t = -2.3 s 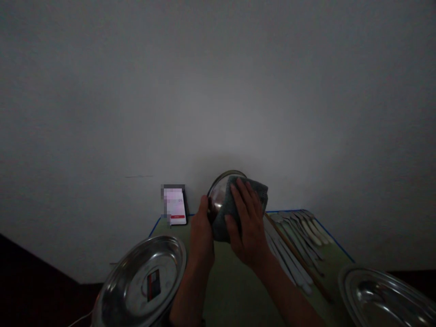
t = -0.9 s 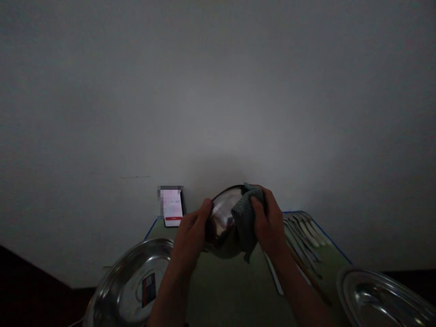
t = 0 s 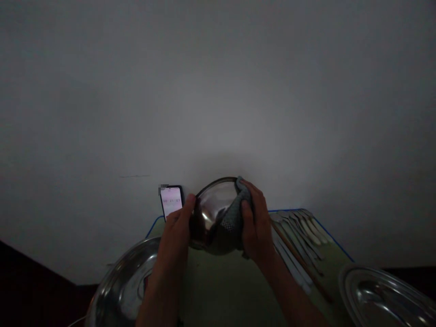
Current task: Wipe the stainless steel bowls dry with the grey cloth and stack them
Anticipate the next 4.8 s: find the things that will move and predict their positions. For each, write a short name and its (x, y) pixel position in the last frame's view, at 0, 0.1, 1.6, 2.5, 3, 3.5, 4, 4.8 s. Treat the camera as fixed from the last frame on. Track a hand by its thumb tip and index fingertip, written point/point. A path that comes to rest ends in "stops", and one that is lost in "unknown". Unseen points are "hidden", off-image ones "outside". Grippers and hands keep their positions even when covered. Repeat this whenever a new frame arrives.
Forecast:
steel bowl with yellow sticker: (219, 215) (217, 207) (217, 202) (217, 214) (213, 201) (230, 237) (228, 209) (243, 219)
grey cloth: (234, 214) (238, 212) (241, 206) (239, 211) (227, 219) (234, 221) (258, 207) (250, 214)
left hand: (197, 193)/(203, 216) (187, 193)/(197, 201) (189, 198)/(204, 186) (181, 188)/(201, 198) (195, 191)/(209, 224) (223, 201)/(219, 236) (186, 197)/(209, 193) (232, 200)/(236, 239)
right hand: (243, 203)/(241, 183) (247, 199)/(249, 180) (247, 199)/(251, 177) (246, 199)/(247, 178) (231, 218)/(230, 185) (234, 223)/(221, 199) (267, 194)/(259, 177) (257, 205)/(259, 180)

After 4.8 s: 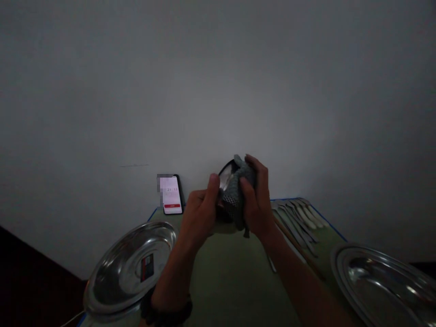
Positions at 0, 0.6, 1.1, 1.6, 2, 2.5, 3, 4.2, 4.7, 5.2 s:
steel bowl with yellow sticker: (230, 192) (228, 195) (215, 188) (212, 195) (201, 186) (224, 213) (213, 196) (218, 214) (217, 199) hidden
grey cloth: (237, 189) (250, 191) (226, 190) (244, 189) (220, 190) (232, 196) (243, 191) (227, 194) (246, 189) (228, 187)
left hand: (218, 172)/(223, 210) (216, 177)/(217, 213) (198, 169)/(207, 187) (173, 167)/(193, 175) (176, 175)/(194, 171) (218, 178)/(225, 204) (185, 167)/(201, 177) (218, 182)/(214, 196) (189, 169)/(196, 185) unknown
right hand: (243, 179)/(246, 157) (256, 172)/(247, 169) (211, 204)/(206, 178) (247, 175)/(243, 162) (211, 200)/(214, 169) (228, 188)/(224, 173) (244, 173)/(240, 161) (219, 195)/(219, 171) (243, 176)/(239, 160) (214, 198)/(220, 165)

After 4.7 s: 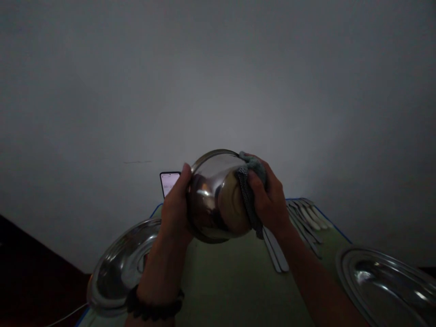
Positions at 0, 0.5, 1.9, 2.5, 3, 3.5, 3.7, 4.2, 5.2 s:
steel bowl with yellow sticker: (221, 195) hidden (224, 206) (211, 186) (208, 176) (225, 185) (230, 186) (212, 181) (219, 185)
grey cloth: (251, 186) (232, 184) (235, 184) (240, 184) (235, 184) (266, 187) (274, 183) (231, 200) hidden
right hand: (248, 173)/(243, 157) (218, 195)/(224, 162) (231, 187)/(231, 169) (241, 178)/(245, 155) (223, 192)/(242, 161) (263, 163)/(252, 173) (263, 166)/(256, 176) (224, 207)/(224, 208) unknown

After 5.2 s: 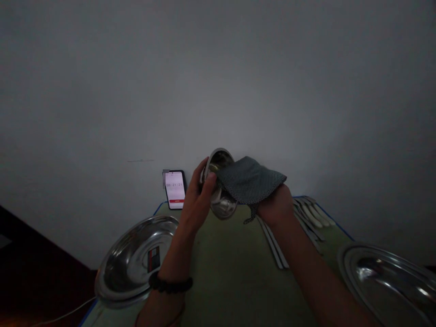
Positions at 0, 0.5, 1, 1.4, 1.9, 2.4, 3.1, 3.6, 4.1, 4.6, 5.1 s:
steel bowl with yellow sticker: (221, 183) (259, 193) (218, 182) (234, 189) (220, 186) (213, 175) (244, 225) (233, 179) (244, 219) (238, 199) (241, 193)
grey cloth: hidden hidden (207, 198) (252, 176) (211, 210) (241, 182) (247, 182) (257, 181) (250, 183) (258, 178) (261, 186)
left hand: (213, 173)/(210, 158) (235, 180)/(241, 165) (197, 171)/(202, 158) (215, 175)/(223, 163) (199, 171)/(207, 165) (192, 180)/(192, 163) (237, 188)/(248, 184) (212, 179)/(212, 160) (240, 197)/(239, 187) (226, 178)/(230, 171) (224, 180)/(222, 173)

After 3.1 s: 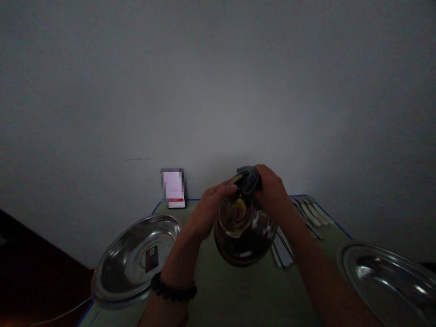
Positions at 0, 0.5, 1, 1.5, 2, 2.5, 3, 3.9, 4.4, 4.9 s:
steel bowl with yellow sticker: (244, 223) (233, 177) (244, 218) (238, 197) (240, 191) (235, 185) (216, 165) (256, 191) (271, 209) (293, 225)
grey cloth: (247, 180) (257, 179) (250, 181) (259, 176) (261, 184) (258, 179) (244, 204) (252, 213) stops
stack of nested steel bowls: (388, 285) (388, 285) (388, 285) (388, 285) (388, 285) (388, 285) (388, 285) (388, 285) (408, 312) (392, 260)
left hand: (237, 186)/(248, 182) (212, 178)/(212, 157) (240, 195)/(239, 186) (226, 176)/(230, 169) (224, 178)/(222, 171) (216, 171)/(228, 166) (196, 168)/(200, 160) (246, 179)/(245, 177) (264, 194)/(261, 195) unknown
right hand: (251, 184)/(247, 178) (249, 173)/(250, 175) (260, 186)/(255, 183) (252, 174)/(260, 174) (250, 183)/(254, 173) (253, 170)/(254, 173) (231, 190)/(238, 203) (319, 214)/(310, 211) (378, 263)/(361, 245) (359, 215)/(353, 208)

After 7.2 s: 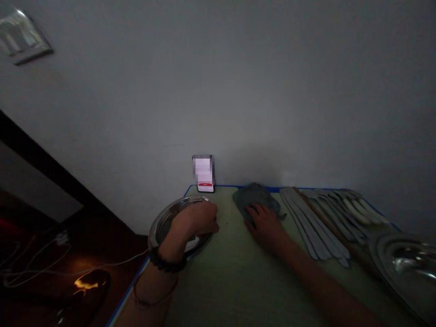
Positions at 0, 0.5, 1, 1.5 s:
grey cloth: (256, 201) (251, 205) (301, 183) (302, 180)
shallow steel bowl with black and red label: (181, 229) (183, 229) (262, 189) (267, 206)
left hand: (213, 231)/(208, 235) (213, 217)/(208, 220) (264, 212)/(274, 210) (238, 211)/(245, 206)
right hand: (246, 219)/(244, 209) (256, 209)/(252, 210) (286, 179)/(290, 180) (288, 188)/(291, 188)

